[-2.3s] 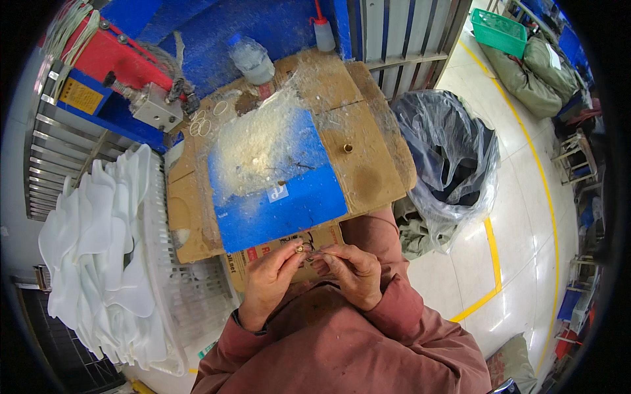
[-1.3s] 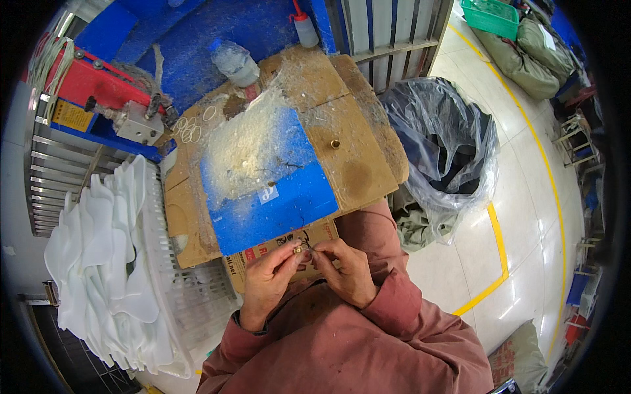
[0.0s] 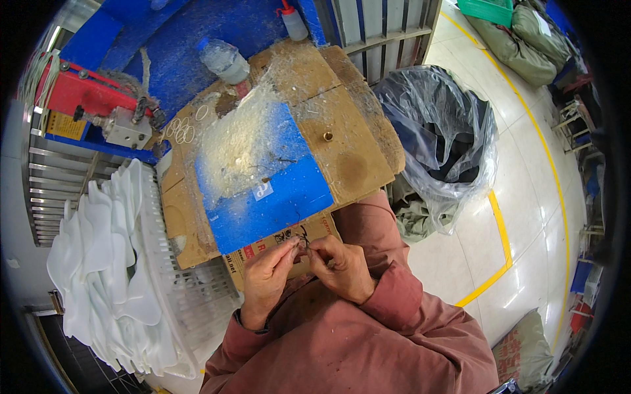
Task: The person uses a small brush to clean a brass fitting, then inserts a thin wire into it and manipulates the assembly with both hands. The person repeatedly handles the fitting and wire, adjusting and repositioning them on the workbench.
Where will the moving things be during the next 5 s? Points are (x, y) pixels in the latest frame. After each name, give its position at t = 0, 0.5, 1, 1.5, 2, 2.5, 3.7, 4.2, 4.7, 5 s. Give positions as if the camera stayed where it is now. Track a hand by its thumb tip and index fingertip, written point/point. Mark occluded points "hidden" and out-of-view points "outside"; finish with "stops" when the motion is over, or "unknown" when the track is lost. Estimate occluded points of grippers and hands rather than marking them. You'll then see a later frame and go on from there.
small brass fitting: (298, 245) (299, 248) (299, 252) (301, 254) (304, 256) (307, 257) (295, 247) stops
left hand: (294, 252)/(295, 239) (293, 252)/(296, 241) (293, 260)/(293, 245) (297, 261)/(297, 247) (301, 263)/(303, 251) (301, 263)/(302, 251) (293, 254)/(294, 240) stops

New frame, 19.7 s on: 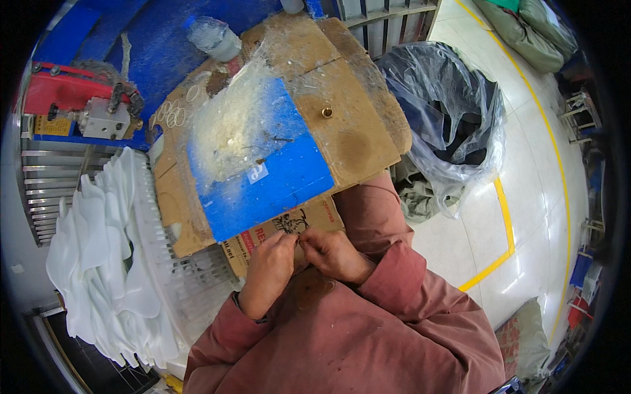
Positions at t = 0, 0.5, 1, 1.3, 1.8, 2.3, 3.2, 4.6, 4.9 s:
left hand: (293, 243)/(294, 237) (293, 240)/(295, 228) (288, 234)/(290, 224) (288, 234)/(288, 225) (287, 232)/(288, 225) (284, 233)/(286, 227) (284, 234)/(287, 228) (288, 243)/(286, 232) (288, 245)/(292, 239)
right hand: (301, 242)/(302, 240) (305, 230)/(304, 235) (305, 228)/(304, 235) (304, 229)/(302, 235) (302, 230)/(302, 236) (303, 230)/(301, 236) (302, 232)/(300, 236) (303, 241)/(301, 239) (300, 250)/(302, 243)

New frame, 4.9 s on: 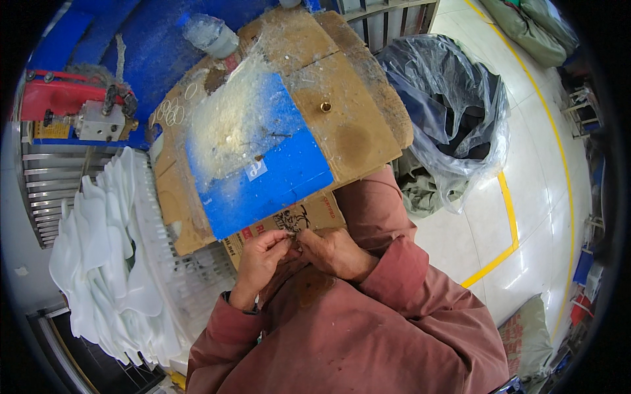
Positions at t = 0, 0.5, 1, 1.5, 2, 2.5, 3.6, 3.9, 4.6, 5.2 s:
left hand: (288, 242)/(293, 236) (290, 242)/(295, 235) (291, 234)/(293, 225) (290, 233)/(292, 223) (290, 232)/(292, 224) (286, 231)/(287, 222) (287, 232)/(289, 224) stops
right hand: (301, 247)/(303, 240) (301, 243)/(304, 241) (307, 225)/(304, 232) (306, 226)/(301, 233) (305, 227)/(302, 232) (304, 226)/(302, 232) (301, 229)/(300, 233) (302, 230)/(302, 235) (305, 233)/(305, 231) (302, 239)/(306, 232)

